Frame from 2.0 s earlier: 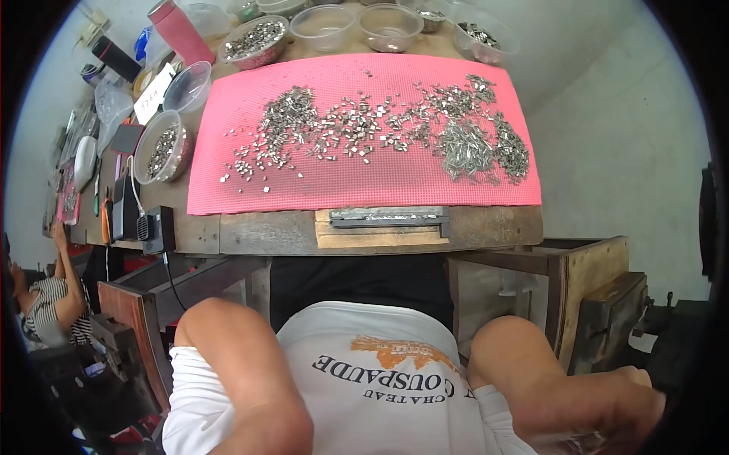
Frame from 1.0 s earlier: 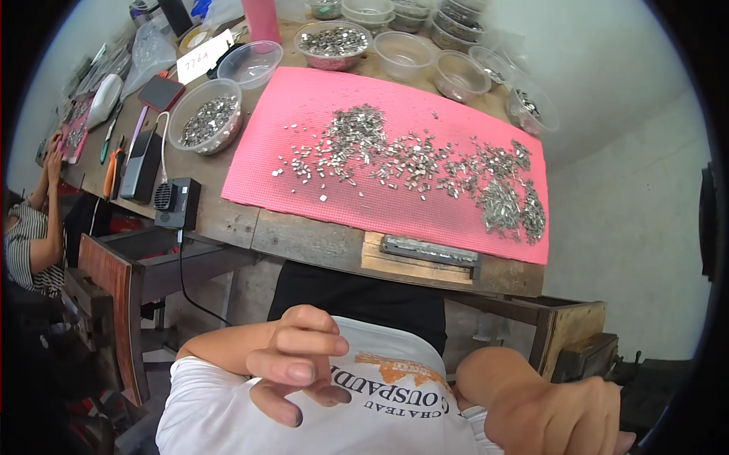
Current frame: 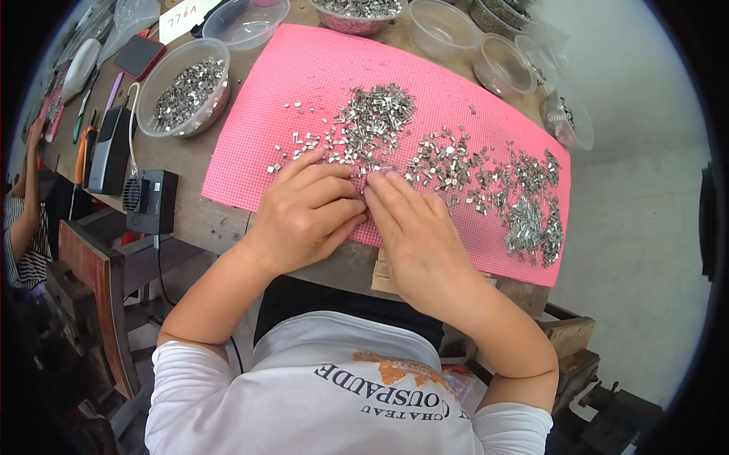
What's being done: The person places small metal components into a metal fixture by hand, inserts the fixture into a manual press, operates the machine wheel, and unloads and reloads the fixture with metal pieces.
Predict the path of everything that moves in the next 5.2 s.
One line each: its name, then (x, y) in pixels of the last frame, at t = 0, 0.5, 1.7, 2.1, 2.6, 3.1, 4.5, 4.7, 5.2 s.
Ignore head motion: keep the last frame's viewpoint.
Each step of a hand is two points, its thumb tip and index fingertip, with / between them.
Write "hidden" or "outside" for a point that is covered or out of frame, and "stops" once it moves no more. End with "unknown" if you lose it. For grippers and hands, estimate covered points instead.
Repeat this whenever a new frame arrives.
left hand: (353, 214)/(353, 206) (352, 206)/(360, 193) (318, 210)/(318, 208) (373, 239)/(381, 233) (411, 278)/(422, 273) (414, 278)/(425, 272) (357, 206)/(357, 200) (411, 255)/(417, 251) (425, 275)/(435, 268)
right hand: (388, 235)/(376, 188) (429, 246)/(410, 218) (407, 231)/(415, 222) (475, 267)/(483, 258) (446, 281)/(455, 274) (437, 282)/(448, 274) (465, 270)/(463, 264) (459, 281)/(466, 279) (449, 278)/(458, 275)

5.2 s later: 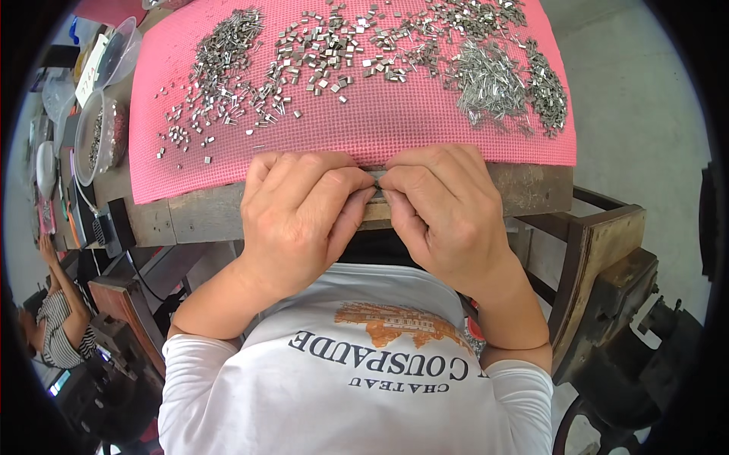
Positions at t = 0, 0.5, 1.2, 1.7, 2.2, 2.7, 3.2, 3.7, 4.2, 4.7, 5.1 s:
left hand: (358, 193)/(360, 180) (354, 194)/(361, 183) (358, 198)/(370, 184) (361, 200)/(365, 153) (238, 126)/(235, 117) (248, 160)/(245, 152) (243, 162)/(240, 155) (264, 161)/(257, 156) (366, 193)/(367, 181) (370, 193)/(373, 183) (368, 197)/(380, 183)
right hand: (394, 188)/(393, 181) (397, 199)/(392, 183) (409, 179)/(403, 162) (409, 175)/(404, 160) (306, 127)/(291, 119) (308, 125)/(312, 116) (422, 178)/(414, 166) (378, 178)/(374, 167) (417, 190)/(418, 182) (400, 194)/(407, 184) (415, 196)/(411, 177)

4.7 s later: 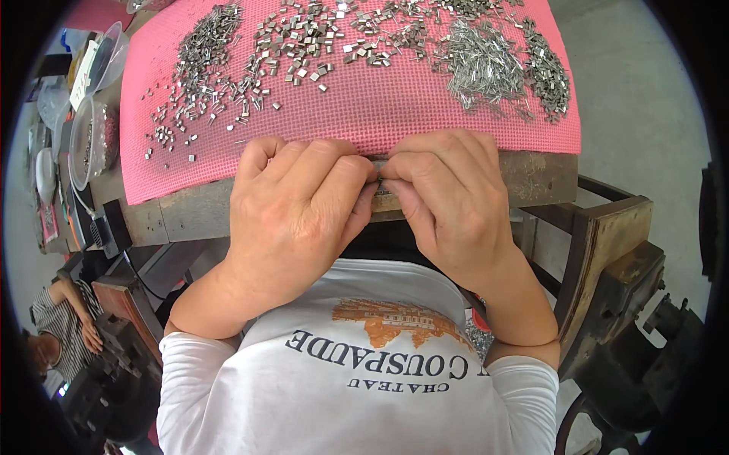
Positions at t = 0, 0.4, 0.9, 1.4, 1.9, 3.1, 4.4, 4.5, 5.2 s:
left hand: (359, 186)/(359, 175) (357, 190)/(368, 175) (207, 107)/(190, 114) (212, 128)/(209, 119) (294, 137)/(296, 128) (291, 151)/(288, 139) (367, 184)/(372, 177) (366, 184)/(371, 177) (359, 189)/(372, 166)
right hand: (390, 186)/(397, 175) (406, 187)/(400, 168) (479, 141)/(480, 119) (473, 116)/(461, 95) (478, 121)/(469, 101) (429, 178)/(429, 175) (413, 186)/(415, 172) (413, 184)/(414, 169) (424, 180)/(428, 168)

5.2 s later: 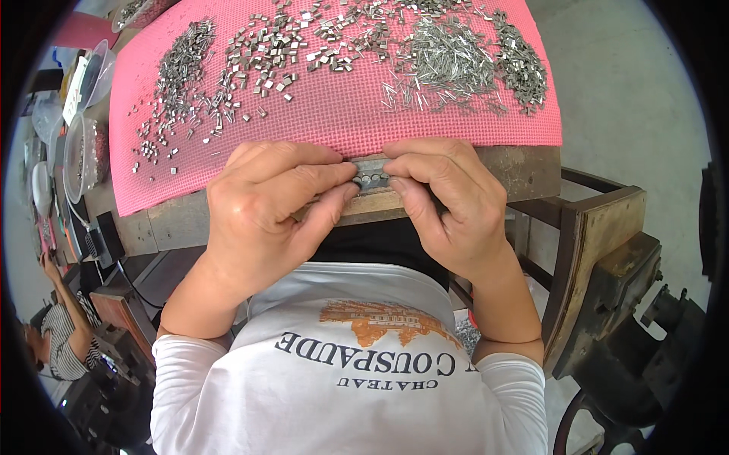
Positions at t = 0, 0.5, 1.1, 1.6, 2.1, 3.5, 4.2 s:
long grey metal fixture: (368, 177) (368, 177) (368, 177) (368, 177) (368, 177) (365, 179) (453, 329)
left hand: (331, 191)/(340, 168) (346, 112)/(371, 98) (354, 128)/(367, 111) (346, 125)/(337, 115) (340, 186)/(344, 175) (331, 198)/(344, 142) (443, 330)/(494, 331)
right hand: (394, 180)/(395, 167) (439, 136)/(437, 123) (422, 119)/(422, 107) (402, 110)/(402, 110) (402, 176)/(403, 163) (403, 192)/(402, 153) (465, 350)/(437, 307)

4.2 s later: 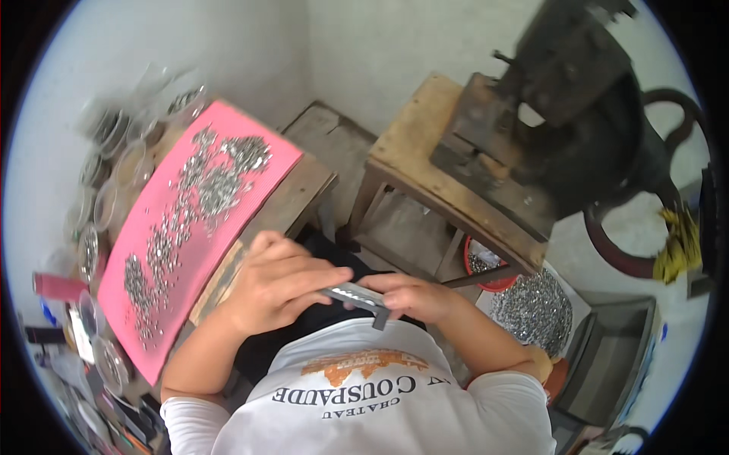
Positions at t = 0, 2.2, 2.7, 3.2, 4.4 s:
long grey metal fixture: (353, 297) (492, 121) (500, 124) (480, 133) (224, 266)
press handwheel with yellow rag: (646, 188) hidden (629, 191) (640, 196) (613, 211)
left hand: (330, 300)/(346, 269) (478, 162)/(462, 96) (497, 153)/(480, 77) (468, 147)/(434, 116) (231, 304)/(210, 284)

